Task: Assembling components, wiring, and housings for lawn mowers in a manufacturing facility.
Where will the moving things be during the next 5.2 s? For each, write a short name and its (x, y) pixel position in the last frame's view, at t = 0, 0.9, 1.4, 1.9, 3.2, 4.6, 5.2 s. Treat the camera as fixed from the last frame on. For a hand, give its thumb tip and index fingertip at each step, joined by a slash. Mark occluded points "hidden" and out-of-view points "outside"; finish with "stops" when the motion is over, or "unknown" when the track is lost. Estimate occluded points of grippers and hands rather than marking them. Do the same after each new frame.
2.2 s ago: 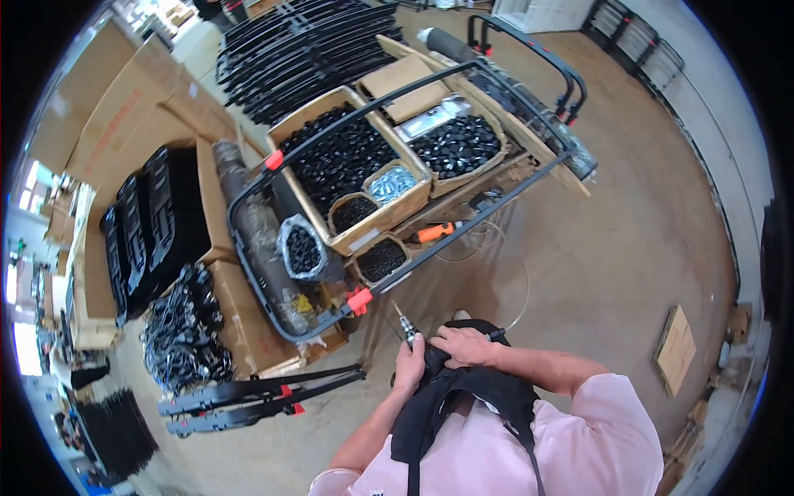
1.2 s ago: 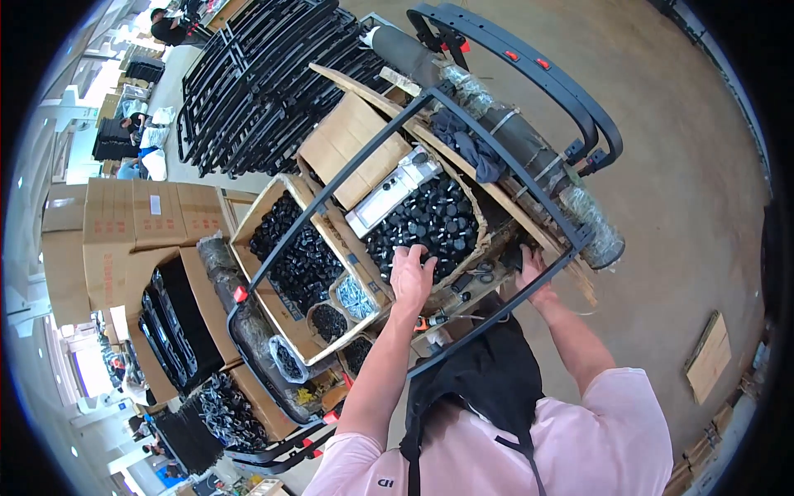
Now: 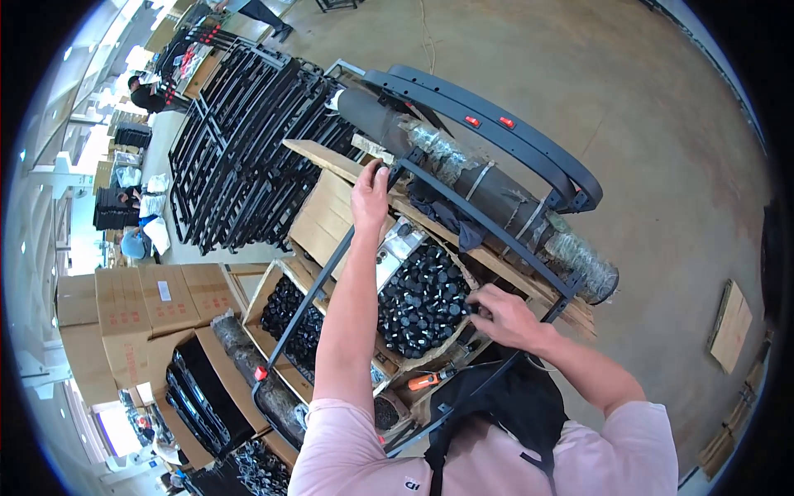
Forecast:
black threaded knob: (382, 169) (393, 166) (396, 163) stops
black threaded knob: (473, 308) (533, 312) (578, 302) (568, 305) (568, 293) (572, 299) (568, 301)
left hand: (380, 171)/(376, 165) (392, 173)/(394, 159) (394, 168)/(392, 156) (390, 167)/(395, 155) (395, 166)/(395, 153) (394, 163)/(393, 151) (391, 166)/(388, 148)
right hand: (473, 320)/(470, 304) (532, 323)/(534, 305) (576, 314)/(579, 295) (565, 317)/(570, 302) (565, 303)/(577, 294) (581, 311)/(585, 306) (566, 308)/(579, 301)

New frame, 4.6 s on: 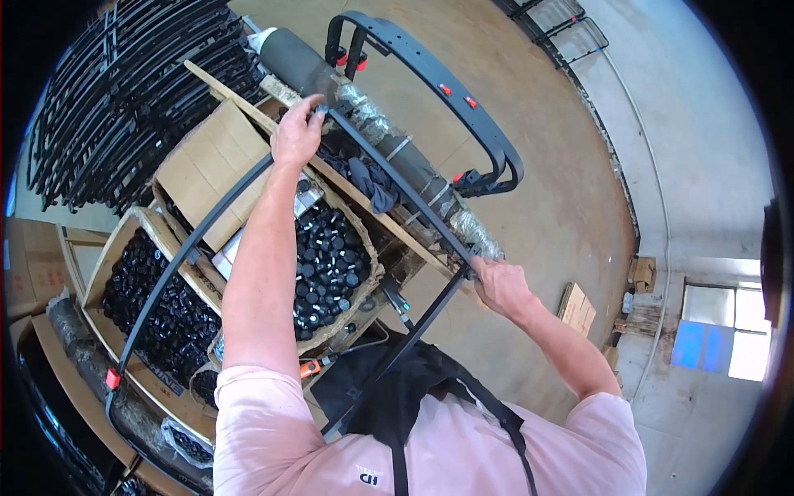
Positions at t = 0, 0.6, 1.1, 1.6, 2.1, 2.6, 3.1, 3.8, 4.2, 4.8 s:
left hand: (321, 112)/(322, 100) (316, 114)/(319, 96) (275, 109)/(246, 99) (252, 108)/(225, 103) (313, 114)/(284, 106) (329, 113)/(311, 106) (245, 347)/(242, 341) outside outside unknown
right hand: (483, 282)/(484, 278) (466, 279)/(477, 274) (463, 273)/(478, 278) (461, 272)/(476, 278) (461, 279)/(476, 278) (466, 286)/(477, 275) (467, 272)/(479, 261) (473, 244)/(481, 234) (437, 345)/(452, 332) (355, 412)/(358, 376)

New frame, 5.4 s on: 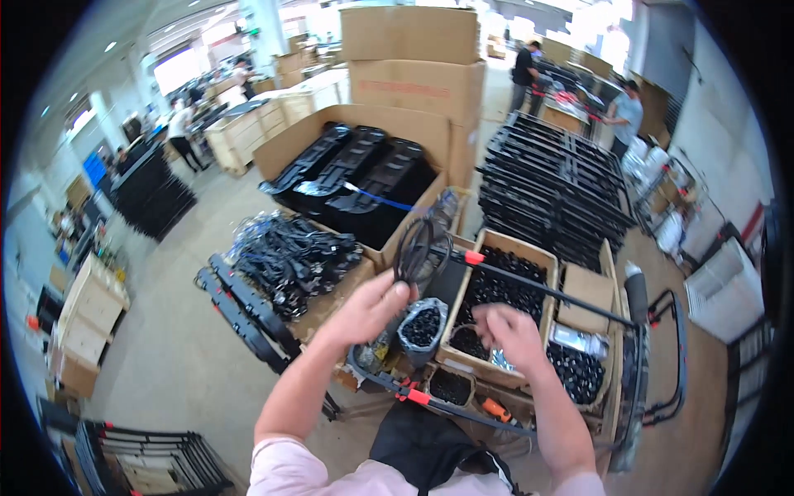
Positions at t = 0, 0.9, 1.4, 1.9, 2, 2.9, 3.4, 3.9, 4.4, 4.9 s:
black power cord with colored leads: (419, 254) (539, 404) (529, 452) (494, 472) (487, 470) (396, 445) (381, 432) (377, 418) stops
left hand: (405, 288)/(410, 297) (488, 439)/(484, 446) (529, 394)/(539, 377) (481, 433)/(498, 435) (468, 429)/(490, 433) (382, 426)/(401, 412) (378, 404)/(385, 409) (377, 390)/(385, 395) (381, 391)/(383, 399) (377, 386)/(377, 394)
right hand: (491, 314)/(477, 317) (615, 313)/(601, 325) (534, 460)/(527, 479) (498, 478)/(496, 495) (492, 477)/(490, 492) (399, 453)/(405, 468) (383, 440)/(387, 456) (379, 423)/(379, 438) (377, 422)/(376, 436) (375, 421)/(372, 434)

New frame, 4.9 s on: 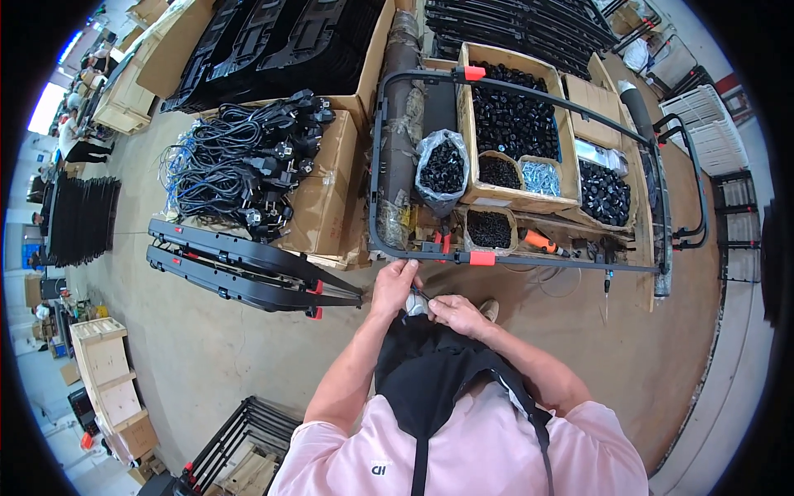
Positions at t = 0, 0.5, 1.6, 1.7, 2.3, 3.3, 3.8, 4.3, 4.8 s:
black power cord with colored leads: (424, 295) (424, 290) (406, 283) (406, 284) (406, 267) (400, 236) (406, 233) (406, 236) (409, 238)
left hand: (415, 263)/(418, 271) (410, 262)/(416, 264) (402, 312)/(408, 314) (403, 313)/(409, 315) (401, 292)/(403, 287) (411, 267)/(419, 270) stops
right hand: (430, 304)/(433, 320) (427, 300)/(429, 317) (423, 243)/(435, 247) (417, 243)/(428, 248) (424, 180)/(419, 193) (395, 201)/(399, 202) (413, 188)/(414, 187) (446, 184)/(443, 171) (455, 173)/(454, 163)

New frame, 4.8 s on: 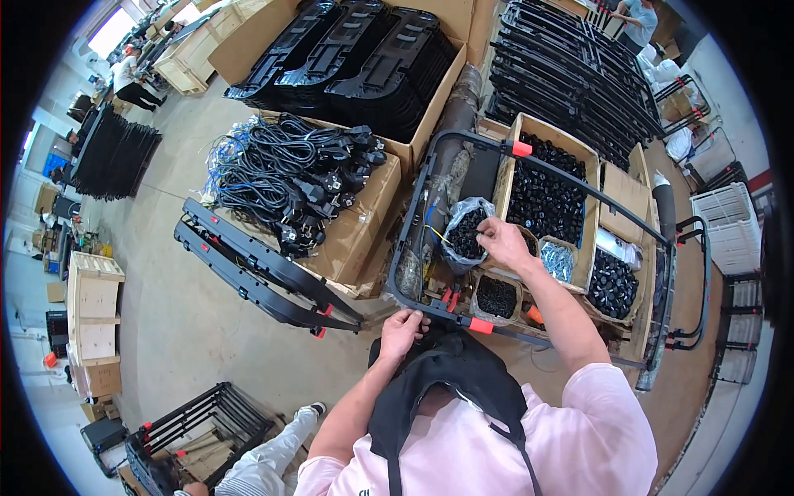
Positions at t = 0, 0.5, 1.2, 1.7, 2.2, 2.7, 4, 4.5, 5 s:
black power cord with colored leads: (423, 288) (426, 284) (425, 291) (428, 299) (420, 305) (416, 307) (427, 305) (423, 303) (424, 294)
small black strain relief clip: (479, 233) (459, 320) (420, 315) (418, 323) (410, 317) (413, 314) (411, 323) (410, 324) (415, 318)
red-handled pliers: (450, 296) (450, 296) (450, 296) (450, 296) (450, 296) (450, 296) (450, 296) (450, 310) (430, 345)
left hand: (418, 313)/(425, 319) (419, 311)/(424, 317) (417, 308)/(417, 313) (415, 321)/(417, 327) (409, 327)/(412, 323) (409, 325)/(413, 319) (406, 330)/(409, 332) (411, 326)/(416, 329) (415, 323)/(421, 328)
right hand: (480, 240)/(482, 229) (465, 324)/(462, 316) (424, 310)/(421, 310) (427, 324)/(428, 322) (416, 315)/(413, 311) (417, 320)/(413, 313) (436, 336)/(449, 320) (447, 321)/(447, 331) (433, 361)/(444, 336)

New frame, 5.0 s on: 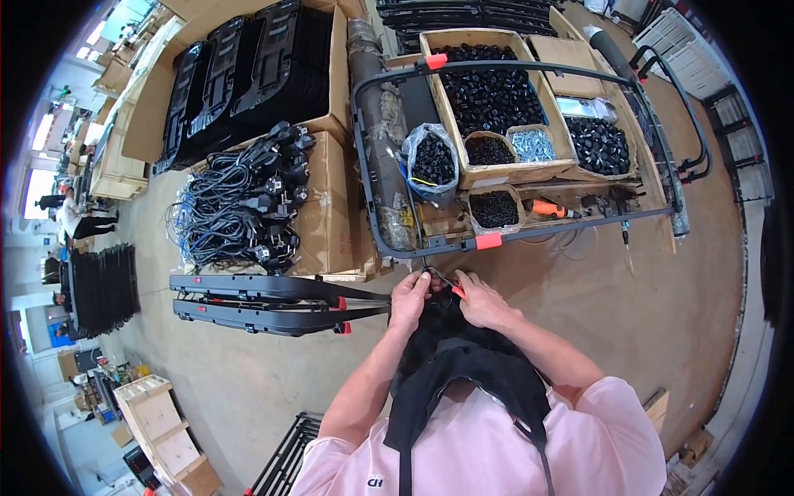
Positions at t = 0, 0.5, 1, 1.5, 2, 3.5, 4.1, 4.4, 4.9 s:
black power cord with colored leads: (421, 242) (411, 242) (411, 237) (413, 243) (425, 231) (421, 238) (416, 243) (419, 243) (436, 239)
small black strain relief clip: (426, 269) (415, 267) (419, 262) (421, 256) (428, 244) (423, 244) hidden hidden hidden
red-handled pliers: (452, 286) (443, 286) (439, 292) (431, 285) (441, 270) (465, 268) (449, 229) stops
left hand: (427, 273)/(436, 276) (423, 274)/(428, 276) (413, 264)/(414, 265) (426, 227)/(411, 232) (433, 210)/(419, 217) (420, 212)/(407, 222) (419, 217)/(407, 230) (423, 216)/(411, 229) (429, 217)/(417, 229)
right hand: (464, 301)/(462, 272) (461, 305)/(455, 269) (448, 314)/(450, 270) (437, 305)/(434, 270) (436, 289)/(440, 257) (459, 281)/(465, 276) (434, 277)/(435, 270) (420, 259)/(421, 268) (425, 253)/(428, 266)

